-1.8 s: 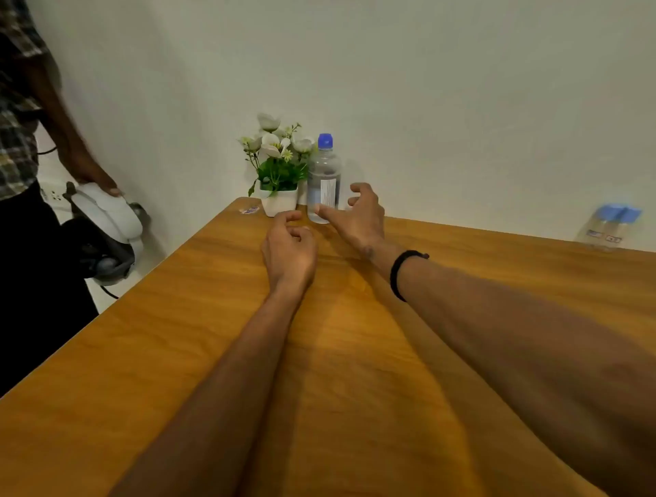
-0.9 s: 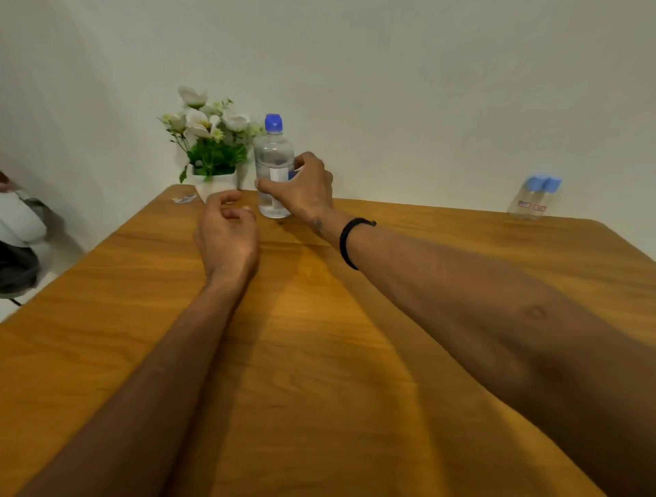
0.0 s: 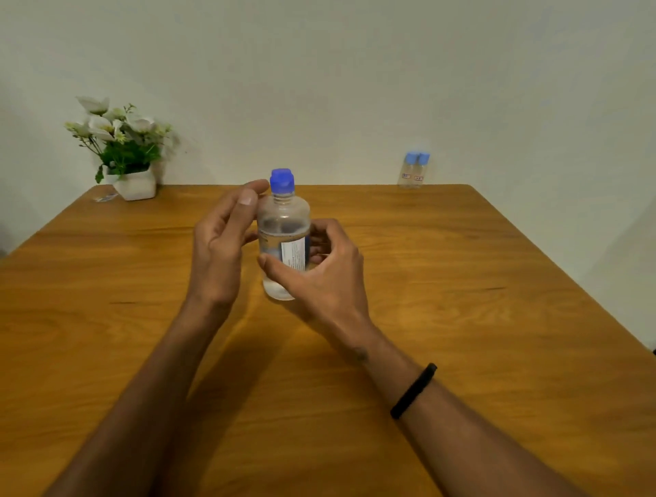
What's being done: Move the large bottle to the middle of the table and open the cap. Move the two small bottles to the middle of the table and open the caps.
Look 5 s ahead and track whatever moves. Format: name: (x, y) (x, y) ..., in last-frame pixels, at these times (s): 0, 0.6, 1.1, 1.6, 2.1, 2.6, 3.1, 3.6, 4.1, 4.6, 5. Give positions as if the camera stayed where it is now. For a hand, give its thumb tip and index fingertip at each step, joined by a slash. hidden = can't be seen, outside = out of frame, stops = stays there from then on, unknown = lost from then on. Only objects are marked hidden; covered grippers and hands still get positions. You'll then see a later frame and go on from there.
large clear plastic bottle: (284, 244) (277, 255) (272, 253) (271, 254) (272, 255) (275, 253) (279, 249) (271, 249) (235, 250) (209, 255) (206, 255)
dark blue bottle cap: (282, 181) (268, 199) (245, 186) (214, 215) (238, 264) (243, 269) stops
left hand: (247, 194)/(267, 184) (263, 207)/(268, 185) (248, 198)/(236, 178) (225, 219)/(214, 198) (249, 266)/(239, 238) (239, 280)/(242, 233) (283, 288)/(272, 223) (271, 281)/(258, 225) (249, 282)/(224, 227) (231, 280)/(195, 224) (221, 296)/(160, 262)
right hand: (263, 255)/(303, 222) (254, 268)/(290, 231) (250, 271)/(287, 232) (250, 271)/(287, 231) (251, 271)/(289, 230) (253, 268)/(291, 227) (257, 263)/(297, 225) (254, 259)/(286, 223) (277, 239)/(292, 225) (286, 235)/(291, 236) (288, 238)/(293, 239)

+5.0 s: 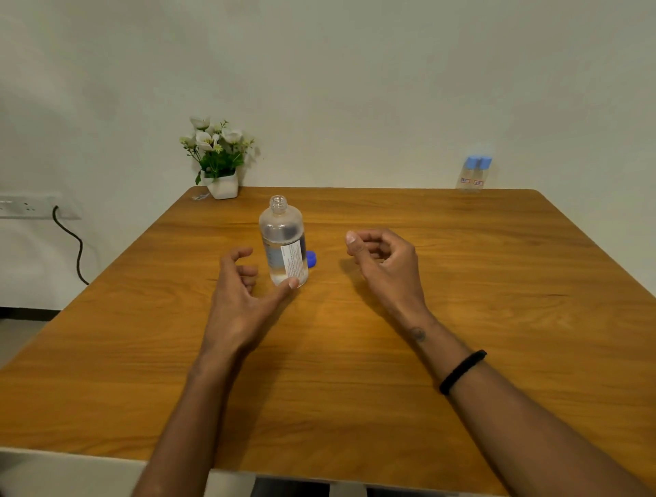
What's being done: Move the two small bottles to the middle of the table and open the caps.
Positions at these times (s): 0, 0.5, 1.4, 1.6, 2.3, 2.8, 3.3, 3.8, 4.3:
small clear bottle: (466, 177) (466, 177) (466, 177) (469, 175) (457, 202) (386, 245) (383, 246) (386, 243) (399, 225)
small clear bottle: (479, 178) (479, 178) (479, 178) (482, 176) (482, 196) (415, 235) (410, 245) (412, 246) hidden
small light blue cap: (472, 162) (472, 162) (472, 162) (472, 163) (458, 183) (387, 223) (384, 225) (388, 222) (403, 202)
small light blue cap: (485, 163) (485, 163) (485, 163) (486, 163) (492, 176) (421, 212) (414, 223) stops
left hand: (295, 278)/(249, 247) (378, 289)/(374, 281) (469, 180)/(453, 170) (467, 178)/(458, 173) (463, 199)/(453, 199) (391, 245)/(379, 239) (387, 243)/(373, 234) (391, 241)/(377, 230) (404, 230)/(390, 218)
right hand: (351, 233)/(355, 234) (406, 237)/(406, 230) (473, 185)/(497, 171) (474, 186)/(493, 170) (478, 196)/(485, 195) (410, 239)/(420, 232) (405, 246)/(417, 238) (405, 244)/(419, 230) (411, 224)/(420, 222)

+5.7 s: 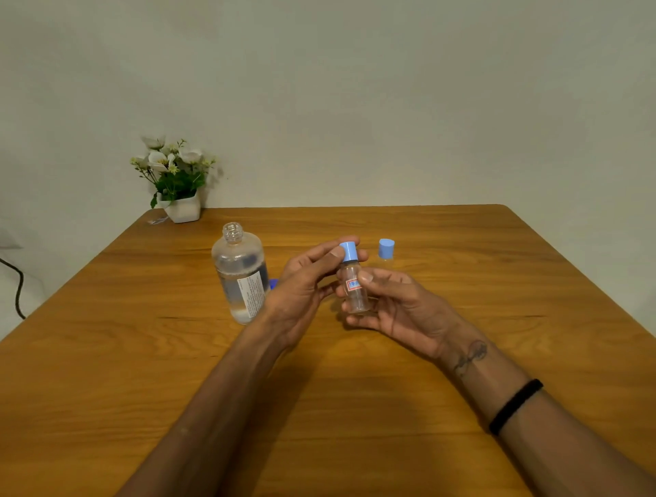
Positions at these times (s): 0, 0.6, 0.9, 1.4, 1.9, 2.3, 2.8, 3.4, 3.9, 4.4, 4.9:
small light blue cap: (348, 251) (350, 256) (351, 252) (349, 251) (350, 251) (350, 249) (350, 249) (357, 254) (330, 257) (322, 286) (320, 281)
left hand: (343, 250)/(356, 242) (351, 261)/(348, 246) (338, 243)/(347, 240) (350, 257)/(345, 240) (338, 241)/(354, 253) (352, 259)/(346, 252) (359, 260)/(339, 247) (368, 261)/(344, 240) (333, 255)/(329, 243) (330, 281)/(324, 261) (327, 270)/(328, 253)
right hand: (356, 280)/(339, 277) (355, 284)/(342, 278) (358, 279)/(344, 271) (357, 280)/(344, 272) (357, 280)/(347, 271) (357, 280)/(348, 270) (354, 283)/(350, 268) (350, 286)/(361, 271) (350, 289)/(367, 273) (349, 293)/(361, 277) (353, 275)/(371, 265)

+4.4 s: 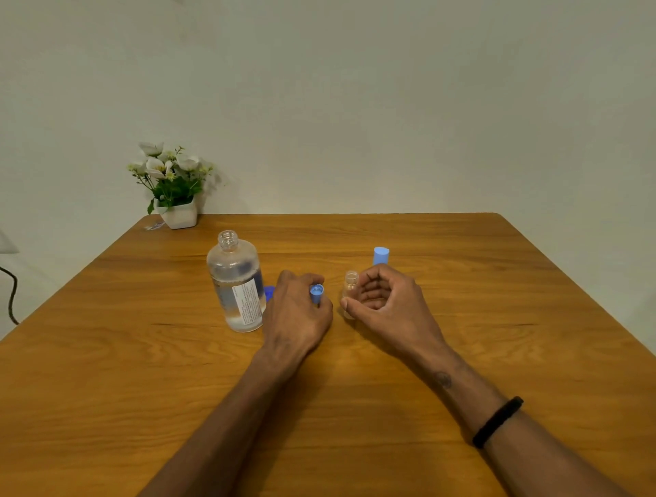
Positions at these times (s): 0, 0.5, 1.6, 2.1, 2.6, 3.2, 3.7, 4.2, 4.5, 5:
small clear bottle: hidden hidden (378, 283) (385, 265) (372, 287) (370, 291) (362, 289) (368, 291) (371, 286) (389, 260)
small light blue cap: (381, 255) (381, 255) (380, 257) (385, 234) (363, 245) (360, 249) (356, 250) (347, 250) (341, 255) (310, 246)
left hand: (325, 289)/(319, 269) (322, 278)/(322, 262) (364, 298)/(345, 247) (351, 256)/(335, 234) (343, 252)/(359, 236) (351, 252)/(361, 229) (343, 237)/(336, 224) (361, 256)/(351, 225) (365, 255)/(350, 249) (328, 229)/(319, 237)
right hand: (343, 301)/(355, 286) (347, 284)/(365, 274) (370, 276)/(383, 259) (378, 259)/(384, 249) (375, 275)/(343, 277) (373, 276)/(346, 274) (365, 280)/(346, 271) (364, 289)/(353, 273) (364, 292)/(356, 270) (380, 280)/(390, 250)

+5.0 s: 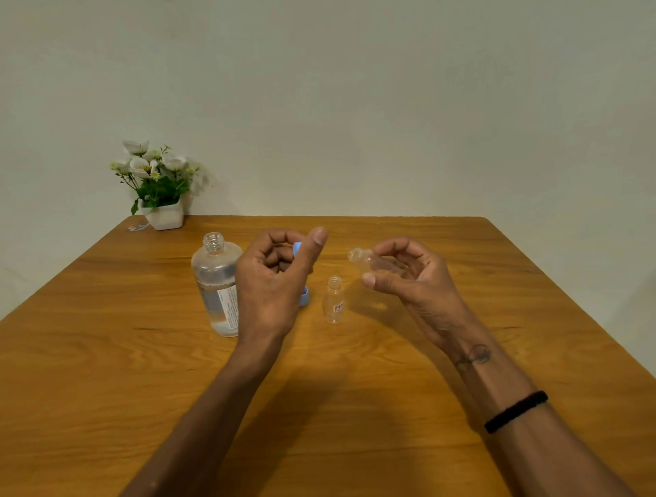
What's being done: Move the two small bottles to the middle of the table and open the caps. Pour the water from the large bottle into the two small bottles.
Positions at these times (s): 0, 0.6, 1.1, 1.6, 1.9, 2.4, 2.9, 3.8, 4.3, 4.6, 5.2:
large clear plastic bottle: (218, 286) (218, 286) (218, 286) (218, 286) (218, 286) (221, 286) (292, 264) (420, 278) (415, 285) stops
small clear bottle: (334, 300) (334, 300) (334, 300) (334, 300) (334, 300) (334, 300) (336, 301) (339, 301) (355, 302) (357, 305) (360, 305)
small clear bottle: (377, 263) (376, 267) (366, 289) (365, 281) stops
small light blue cap: (297, 249) (304, 264) (299, 310) (295, 315) stops
left hand: (316, 232)/(307, 240) (313, 254)/(302, 248) (313, 303)/(300, 297) (306, 303)/(290, 293) (199, 323)/(225, 342) (179, 334)/(179, 299) (217, 319)/(221, 300) (351, 301)/(333, 290) (365, 305)/(347, 285) (368, 311)/(352, 290) (368, 311)/(352, 291)
right hand: (369, 283)/(379, 254) (371, 272)/(384, 252) (357, 301)/(367, 279) (365, 310)/(398, 259) (302, 303)/(329, 274) (188, 298)/(227, 256) (264, 267)/(297, 232) (394, 287)/(433, 237) (392, 308)/(422, 253) (394, 310)/(419, 254) (398, 311)/(417, 255)

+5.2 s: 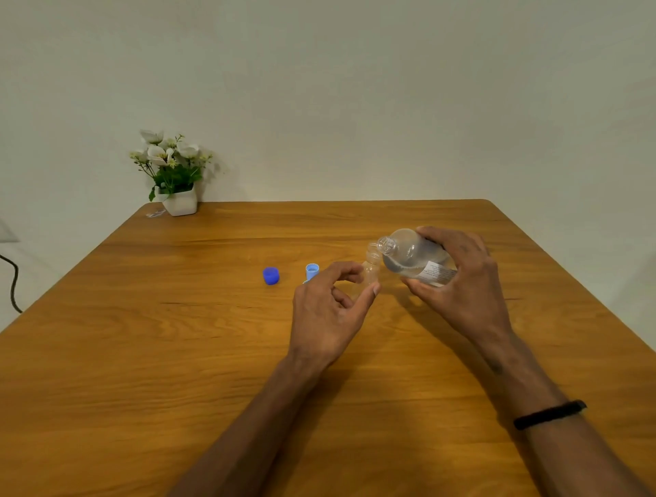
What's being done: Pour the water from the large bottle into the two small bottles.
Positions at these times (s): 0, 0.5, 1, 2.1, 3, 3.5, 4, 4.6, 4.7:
right hand: (404, 283)/(422, 231) (406, 283)/(420, 232) (409, 282)/(420, 232) (411, 283)/(420, 231) (415, 282)/(421, 229) stops

